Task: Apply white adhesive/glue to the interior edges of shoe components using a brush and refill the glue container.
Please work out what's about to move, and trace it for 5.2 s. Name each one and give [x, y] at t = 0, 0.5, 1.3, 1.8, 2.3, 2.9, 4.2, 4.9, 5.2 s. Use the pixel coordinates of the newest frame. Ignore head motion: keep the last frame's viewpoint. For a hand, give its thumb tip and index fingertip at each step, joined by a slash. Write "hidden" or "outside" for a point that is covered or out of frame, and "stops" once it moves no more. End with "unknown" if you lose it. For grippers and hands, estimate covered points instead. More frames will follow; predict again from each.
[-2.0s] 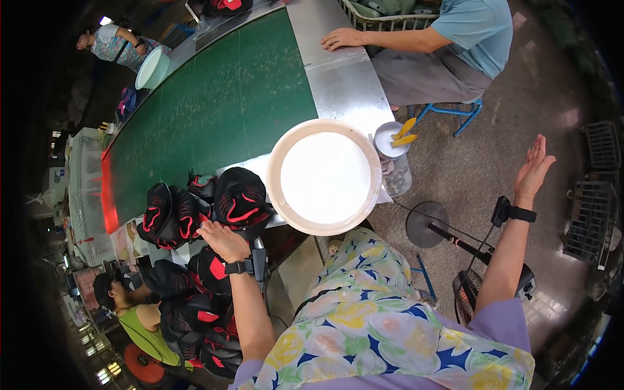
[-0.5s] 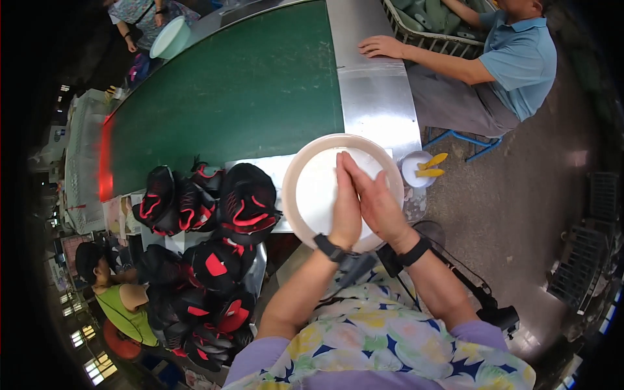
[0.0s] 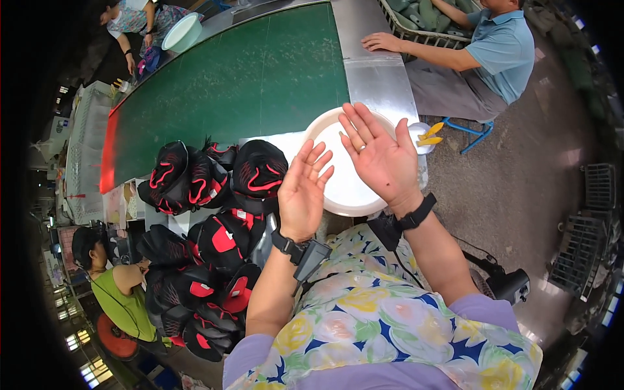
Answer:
tiny dark speck (insect): [388, 183] [323, 218] [284, 254] [304, 239] [299, 142] hidden [295, 116] [287, 104] [287, 104]
left hand: [288, 159]/[314, 143] [317, 208]/[320, 199] [313, 208]/[313, 201] [315, 194]/[316, 192] [293, 136]/[295, 139] [294, 112]/[291, 117] [283, 138]/[286, 137] [279, 132]/[281, 130] [269, 115]/[270, 111]
right hand: [405, 116]/[356, 106] [360, 119]/[311, 114] [334, 126]/[297, 125] [350, 124]/[314, 122] [425, 143]/[393, 136] [451, 150]/[425, 144] [445, 155]/[423, 151] [434, 154]/[412, 152] [432, 156]/[411, 155]

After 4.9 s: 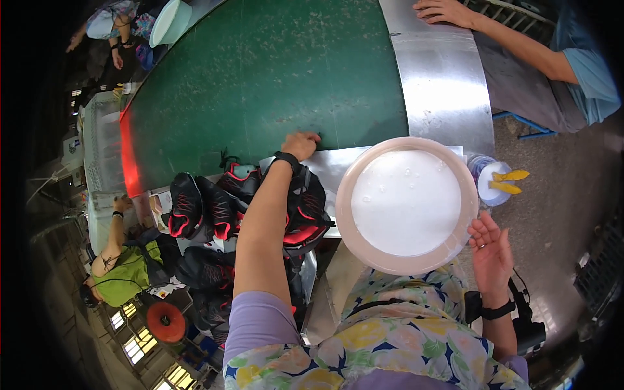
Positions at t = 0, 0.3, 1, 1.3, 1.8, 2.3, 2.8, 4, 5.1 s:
left hand: [310, 137]/[312, 132] [293, 119]/[294, 110] [280, 115]/[270, 109] [298, 142]/[299, 140] [277, 121]/[272, 111] [282, 159]/[284, 160] [303, 289]/[300, 292] [343, 327]/[328, 326] [341, 330]/[339, 327]
right hand: [508, 229]/[484, 214] [506, 230]/[482, 216] [504, 225]/[481, 213] [501, 220]/[477, 209] [500, 223]/[476, 213] [485, 232]/[467, 227] [365, 313]/[359, 308] [341, 326]/[340, 319] [362, 321]/[320, 305]

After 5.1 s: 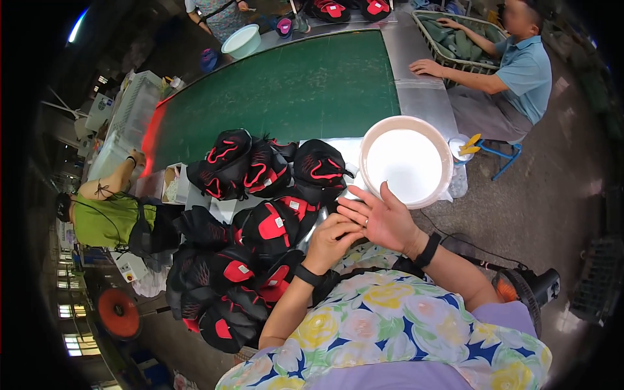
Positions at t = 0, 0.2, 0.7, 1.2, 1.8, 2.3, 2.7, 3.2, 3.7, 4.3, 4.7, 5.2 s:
left hand: [360, 235]/[360, 228] [356, 236]/[355, 231] [334, 229]/[328, 237] [345, 223]/[344, 215] [356, 239]/[356, 237] [347, 230]/[350, 223] [256, 212]/[251, 204] [196, 257]/[201, 257] [181, 253]/[179, 253] [177, 259]/[175, 263] [175, 254]/[174, 258] [164, 271]/[167, 271]
right hand: [387, 182]/[349, 190] [387, 184]/[350, 194] [396, 180]/[360, 187] [399, 178]/[363, 182] [364, 216]/[353, 220] [361, 230]/[354, 231] [372, 239]/[366, 238] [342, 248]/[338, 251] [296, 248]/[294, 255] [219, 220]/[218, 230] [200, 201]/[202, 211] [168, 190]/[173, 194]

